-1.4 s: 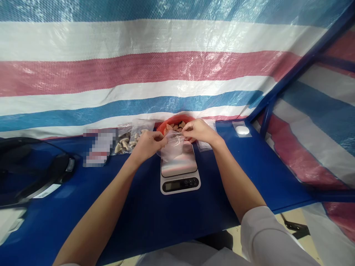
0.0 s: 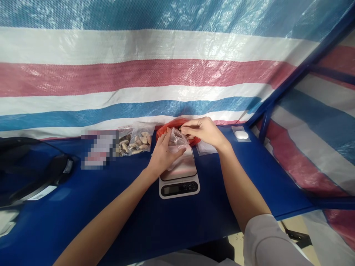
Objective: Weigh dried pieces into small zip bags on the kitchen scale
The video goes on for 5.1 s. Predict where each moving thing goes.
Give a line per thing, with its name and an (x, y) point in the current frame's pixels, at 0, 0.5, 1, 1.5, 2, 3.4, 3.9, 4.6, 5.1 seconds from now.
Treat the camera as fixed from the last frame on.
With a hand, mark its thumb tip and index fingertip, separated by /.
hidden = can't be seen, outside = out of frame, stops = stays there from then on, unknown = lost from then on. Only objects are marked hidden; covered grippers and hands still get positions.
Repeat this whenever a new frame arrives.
small clear zip bag: (177, 144) (175, 147) (175, 147) (172, 145) (163, 144) (157, 142) (157, 141) (161, 147) (162, 146)
left hand: (184, 149)/(174, 129) (184, 150)/(174, 129) (186, 149)/(175, 127) (181, 146)/(176, 132) (172, 140)/(167, 129) (166, 136)/(162, 128) (167, 137)/(162, 127) (171, 142)/(168, 129) (172, 142)/(170, 132)
right hand: (182, 130)/(178, 131) (177, 139)/(178, 144) (171, 140)/(170, 141) (173, 135)/(179, 142) (182, 130)/(183, 136) (172, 134)/(170, 128) (172, 131)/(170, 127) (172, 130)/(169, 122) (170, 137)/(161, 133)

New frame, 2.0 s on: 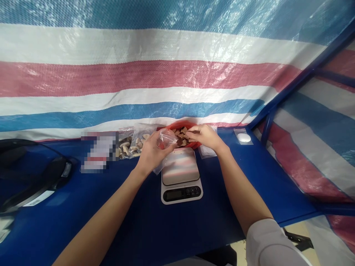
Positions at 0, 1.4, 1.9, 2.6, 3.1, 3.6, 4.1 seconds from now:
left hand: (175, 143)/(170, 132) (169, 138)/(165, 131) (169, 140)/(164, 130) (173, 145)/(170, 132) (175, 146)/(172, 135) (175, 146)/(172, 131) (174, 143)/(169, 130)
right hand: (185, 133)/(186, 138) (174, 136)/(172, 130) (174, 133)/(172, 129) (175, 133)/(173, 125) (173, 140)/(163, 136) (170, 140)/(165, 140) (179, 133)/(173, 132)

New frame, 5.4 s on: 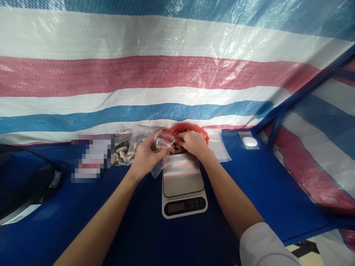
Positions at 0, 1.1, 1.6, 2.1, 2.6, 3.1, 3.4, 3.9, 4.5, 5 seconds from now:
small clear zip bag: (161, 151) (168, 156) (167, 157) (164, 150) (163, 151) (164, 150) (164, 151) (170, 151) (168, 155) (169, 158)
handful of dried pieces: (179, 140) (172, 140) (171, 147) hidden hidden hidden hidden hidden hidden hidden
handful of dried pieces: hidden hidden hidden hidden hidden hidden (184, 140) (180, 138) (171, 144) hidden
left hand: (173, 147)/(165, 132) (178, 154)/(175, 134) (179, 156)/(175, 133) (174, 149)/(168, 132) (174, 149)/(167, 132) (175, 150)/(168, 132) (175, 150)/(169, 134) (178, 154)/(174, 134) (178, 153)/(176, 138) (180, 154)/(174, 133)
right hand: (177, 139)/(177, 138) (173, 147)/(173, 148) (175, 150)/(171, 151) (188, 141)/(184, 144) (180, 148)/(180, 144) (181, 146)/(180, 144) (183, 145)/(182, 146) (181, 140)/(180, 139) (171, 146)/(166, 148) (172, 146)/(168, 148)

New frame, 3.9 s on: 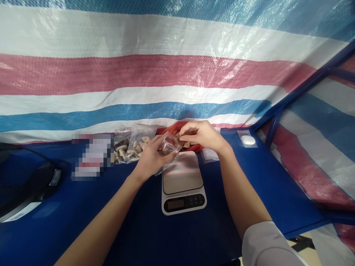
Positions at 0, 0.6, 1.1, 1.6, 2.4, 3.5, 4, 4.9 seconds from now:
small clear zip bag: (169, 149) (167, 153) (168, 155) (173, 161) (182, 161) (186, 161) (186, 160) (183, 156)
handful of dried pieces: (179, 136) (170, 142) hidden hidden hidden hidden hidden hidden
left hand: (177, 152)/(173, 133) (177, 151)/(176, 136) (180, 152)/(173, 131) (174, 144)/(176, 141) (182, 163)/(177, 146) (180, 171)/(186, 154) (179, 167)/(180, 152) (190, 169)/(185, 164)
right hand: (180, 139)/(179, 137) (170, 144)/(165, 146) (172, 144)/(167, 146) (177, 146)/(172, 146) (189, 156)/(186, 152) (198, 157)/(196, 155) (197, 157)/(194, 151) (195, 150)/(191, 142)

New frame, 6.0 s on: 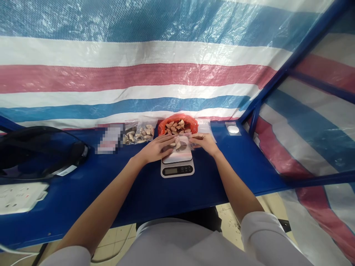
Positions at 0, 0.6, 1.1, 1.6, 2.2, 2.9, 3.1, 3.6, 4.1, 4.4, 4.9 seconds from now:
left hand: (173, 150)/(177, 139) (157, 155)/(159, 148) (159, 157)/(158, 146) (158, 157)/(158, 146) (157, 155)/(157, 146) (169, 150)/(172, 142) (169, 150)/(172, 143) (173, 139)/(175, 134) (179, 133)/(178, 134) (176, 132)/(174, 134) (176, 130)/(174, 133)
right hand: (189, 140)/(188, 138) (198, 149)/(196, 144) (197, 151)/(195, 144) (197, 151)/(195, 144) (198, 151)/(195, 144) (189, 141)/(190, 137) (188, 143)/(190, 139) (186, 140)/(185, 136) (184, 132)/(181, 130) (189, 128)/(189, 125) (187, 129)/(185, 131)

